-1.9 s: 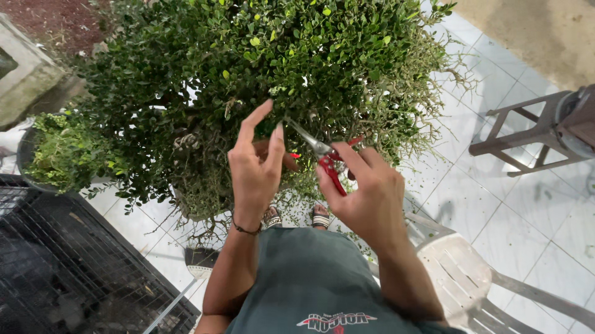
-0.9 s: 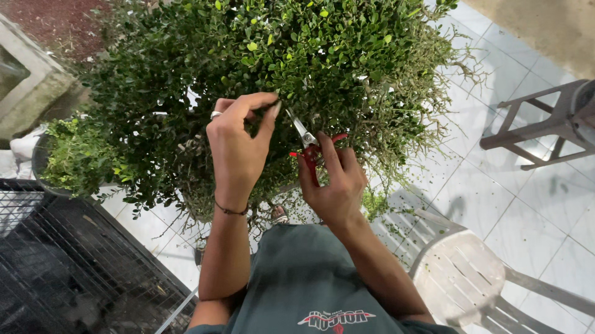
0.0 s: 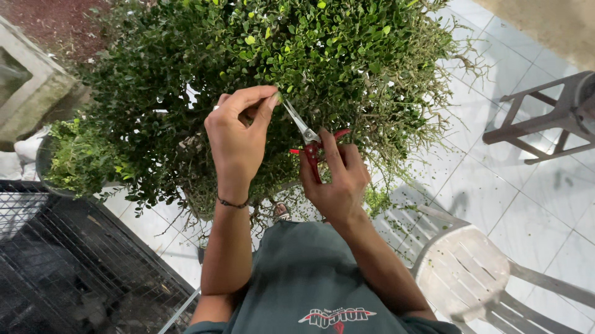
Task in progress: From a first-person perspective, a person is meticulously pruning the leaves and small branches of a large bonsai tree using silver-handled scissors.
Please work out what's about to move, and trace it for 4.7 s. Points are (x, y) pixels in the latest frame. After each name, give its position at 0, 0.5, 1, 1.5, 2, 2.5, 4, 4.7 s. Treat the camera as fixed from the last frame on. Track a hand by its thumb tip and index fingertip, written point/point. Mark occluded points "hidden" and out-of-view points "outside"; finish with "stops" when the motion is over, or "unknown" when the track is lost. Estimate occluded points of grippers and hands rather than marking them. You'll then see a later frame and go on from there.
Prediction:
red-handled pruning scissors: (311, 140) (310, 140) (310, 141) (308, 139) (315, 167) (339, 156) (312, 149) (318, 154)
left hand: (273, 98)/(275, 93) (274, 97)/(275, 93) (273, 99)/(275, 93) (274, 102)/(275, 94) (237, 115)/(235, 100) (298, 128)/(298, 118) (288, 123)/(294, 115) (293, 118)/(293, 110)
right hand: (304, 156)/(322, 133) (304, 156)/(320, 133) (305, 157)/(319, 137) (304, 154)/(318, 132) (311, 181)/(324, 160) (337, 169)/(351, 151) (324, 163)/(309, 172) (330, 163)/(312, 172)

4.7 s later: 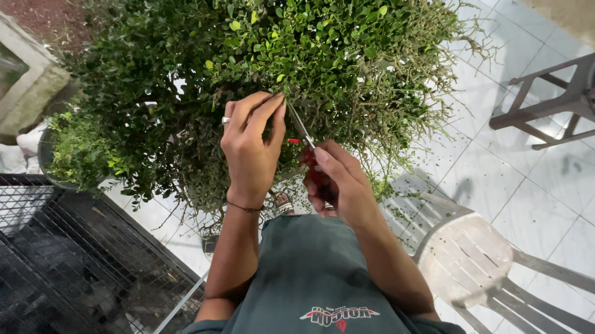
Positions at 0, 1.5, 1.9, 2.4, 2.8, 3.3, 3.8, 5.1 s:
red-handled pruning scissors: (311, 147) (332, 139) (331, 139) (323, 145) (324, 145) (324, 133) (326, 144) (332, 152)
left hand: (283, 109)/(283, 101) (295, 128)/(289, 120) (297, 126)/(295, 122) (295, 127)/(294, 121) (295, 125)/(294, 119) (295, 128)/(295, 123) (294, 127)/(295, 122) (285, 127)/(276, 113)
right hand: (323, 157)/(305, 166) (324, 156)/(344, 129) (327, 155)/(345, 127) (316, 166)/(331, 140) (323, 166)/(329, 146) (333, 148)/(328, 136) (322, 162)/(332, 142) (326, 170)/(341, 147)

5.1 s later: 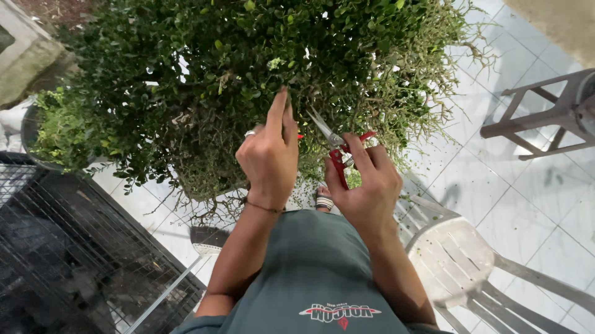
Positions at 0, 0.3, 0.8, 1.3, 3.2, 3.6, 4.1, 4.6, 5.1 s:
red-handled pruning scissors: (337, 145) (343, 149) (358, 150) (368, 149) hidden (374, 196) (399, 190) (395, 124) (384, 115)
left hand: (291, 117)/(283, 101) (290, 112)/(283, 101) (287, 110)/(290, 105) (285, 119)/(287, 112) (255, 151)/(250, 141) (318, 96)/(330, 80) (352, 77)/(355, 83) (349, 76)/(351, 92) (362, 77)/(367, 73)
right hand: (329, 163)/(346, 140) (338, 167)/(354, 146) (349, 167)/(368, 147) (359, 168)/(378, 146) unknown

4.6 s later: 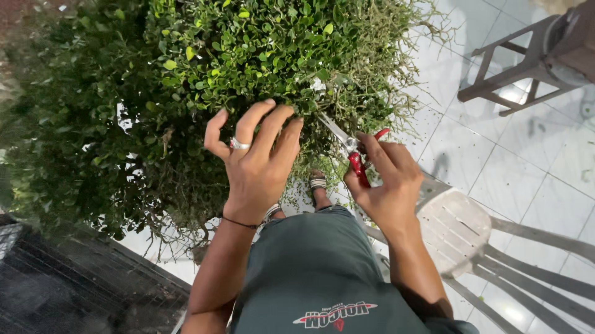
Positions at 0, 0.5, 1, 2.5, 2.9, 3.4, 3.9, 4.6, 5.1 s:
red-handled pruning scissors: (353, 148) (341, 140) (339, 140) (342, 137) (349, 140) (338, 157) (332, 154) (331, 151) (339, 154)
left hand: (291, 119)/(297, 134) (305, 116)/(308, 113) (298, 116)/(300, 126) (297, 121)/(298, 125) (296, 120)/(298, 126) (298, 119)/(298, 124) (298, 119)/(298, 123) (297, 118)/(298, 126) (300, 124)/(301, 121)
right hand: (361, 171)/(360, 143) (345, 160)/(345, 130) (348, 161)/(347, 132) (357, 145)/(352, 126) (356, 156)/(353, 135) (337, 172)/(322, 178) (327, 168)/(323, 181) (328, 168)/(317, 176) (342, 170)/(323, 175)

